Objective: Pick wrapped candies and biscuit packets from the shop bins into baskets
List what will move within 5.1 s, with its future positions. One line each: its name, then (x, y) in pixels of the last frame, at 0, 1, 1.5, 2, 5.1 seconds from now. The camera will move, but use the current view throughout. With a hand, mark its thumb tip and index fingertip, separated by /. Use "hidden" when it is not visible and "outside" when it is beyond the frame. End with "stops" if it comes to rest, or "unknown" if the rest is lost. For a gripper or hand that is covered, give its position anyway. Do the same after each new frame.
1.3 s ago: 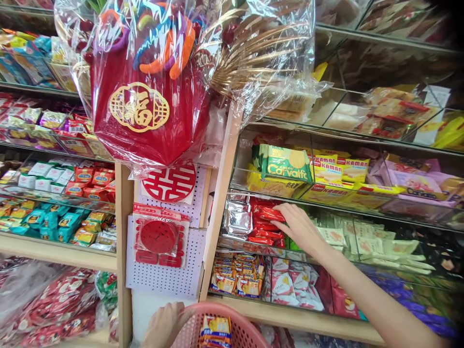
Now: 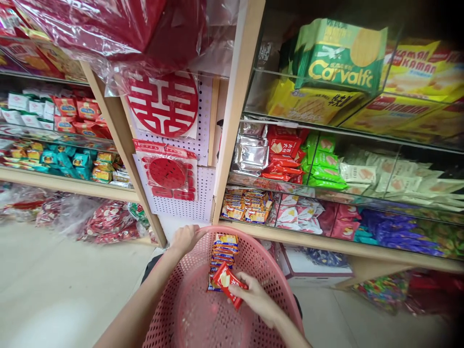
red snack packets: (229, 284) (230, 299) (235, 298) (222, 290) (198, 272)
left hand: (206, 231)/(196, 233) (204, 235)/(196, 233) (209, 263)/(207, 262) (208, 308)/(217, 270) (205, 318)/(206, 319)
right hand: (231, 286)/(229, 285) (231, 303)/(232, 299) (235, 299)/(237, 298) (219, 288)/(218, 283) (221, 318)/(215, 302)

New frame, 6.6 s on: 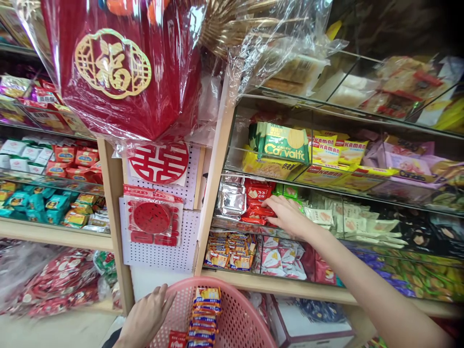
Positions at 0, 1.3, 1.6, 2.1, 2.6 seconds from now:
red snack packets: (260, 207) (270, 208) (271, 217) (215, 306) (204, 325)
left hand: (153, 306)/(173, 294) (167, 297)/(168, 291) (174, 285)/(173, 278) (218, 324)/(215, 278) (206, 331)/(212, 327)
right hand: (268, 216)/(263, 209) (280, 214)/(276, 207) (282, 223)/(277, 214) (227, 298)/(218, 296) (230, 313)/(232, 287)

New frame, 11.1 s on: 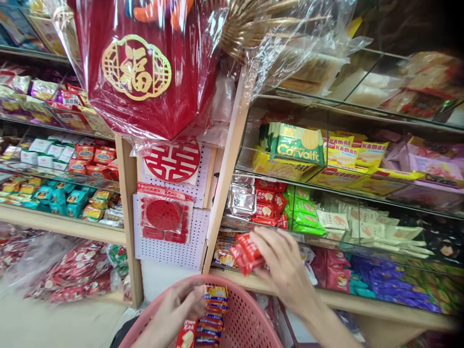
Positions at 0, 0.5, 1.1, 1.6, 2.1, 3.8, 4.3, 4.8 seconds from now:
red snack packet: (247, 252) (210, 301) (214, 315) (220, 326) (222, 316) (184, 317) (180, 329) (185, 329)
red snack packet: (247, 252) (210, 301) (214, 319) (220, 326) (224, 319) (227, 338) (227, 342) (230, 343)
red snack packet: (247, 252) (211, 303) (214, 321) (224, 323) (230, 315) (236, 330) (235, 334) (238, 335)
left hand: (199, 289)/(205, 284) (209, 298)/(218, 284) (202, 316)/(215, 309) (199, 299)/(221, 303) (210, 324)/(219, 316) (184, 302)/(189, 304) (179, 327)/(176, 324) (187, 327)/(184, 329)
right hand: (259, 258)/(252, 235) (226, 304)/(212, 283) (220, 335)/(214, 289) (221, 333)/(217, 301) (231, 319)/(223, 306) (231, 336)/(222, 332) (230, 339)/(222, 338) (234, 341)/(225, 338)

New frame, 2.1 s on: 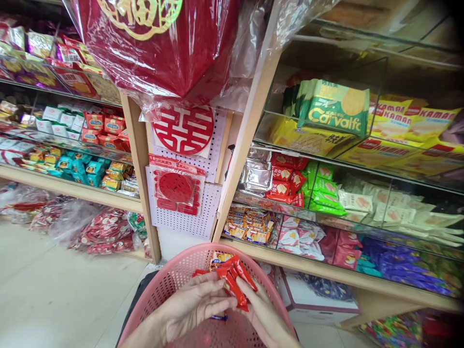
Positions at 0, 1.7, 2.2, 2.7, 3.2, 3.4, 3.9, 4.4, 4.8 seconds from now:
red snack packet: (232, 277) (197, 275) (194, 284) (198, 284) (202, 281) (202, 281) (201, 282) (202, 279) (202, 277)
red snack packet: (234, 280) (235, 294) (235, 297) (239, 298) (241, 298) (240, 299) (235, 297) (231, 302) (223, 287)
red snack packet: (239, 277) (244, 289) (242, 292) (245, 293) (247, 294) (246, 294) (242, 291) (237, 299) (240, 288)
left hand: (222, 283)/(230, 277) (197, 264)/(201, 266) (193, 282)/(190, 279) (200, 282)/(197, 284) (207, 280)/(199, 284) (205, 281)/(199, 284) (203, 292)/(202, 284) (229, 282)/(227, 272) (213, 270)/(216, 278)
right hand: (241, 281)/(232, 270) (240, 293)/(231, 289) (238, 296)/(231, 294) (242, 297)/(234, 294) (245, 296)/(235, 295) (244, 296)/(234, 296) (240, 294)/(230, 292) (231, 297)/(221, 291) (242, 287)/(230, 286)

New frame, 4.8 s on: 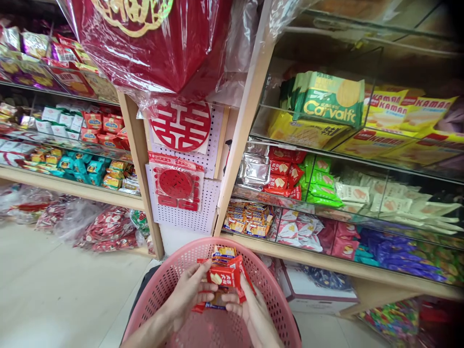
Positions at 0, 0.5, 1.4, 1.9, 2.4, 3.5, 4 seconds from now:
red snack packet: (223, 277) (221, 284) (204, 270) (204, 269) (204, 267) hidden hidden
red snack packet: (240, 278) (241, 272) (242, 278) (236, 280) (233, 283) (203, 266) (203, 264)
left hand: (214, 262)/(217, 269) (219, 278)/(217, 288) (208, 268)/(207, 274) unknown
right hand: (242, 277)/(231, 277) (244, 275)/(235, 277) (252, 277)/(235, 281) (235, 288)/(239, 268) (233, 291)/(238, 269) (212, 320)/(216, 285) (209, 324)/(212, 288)

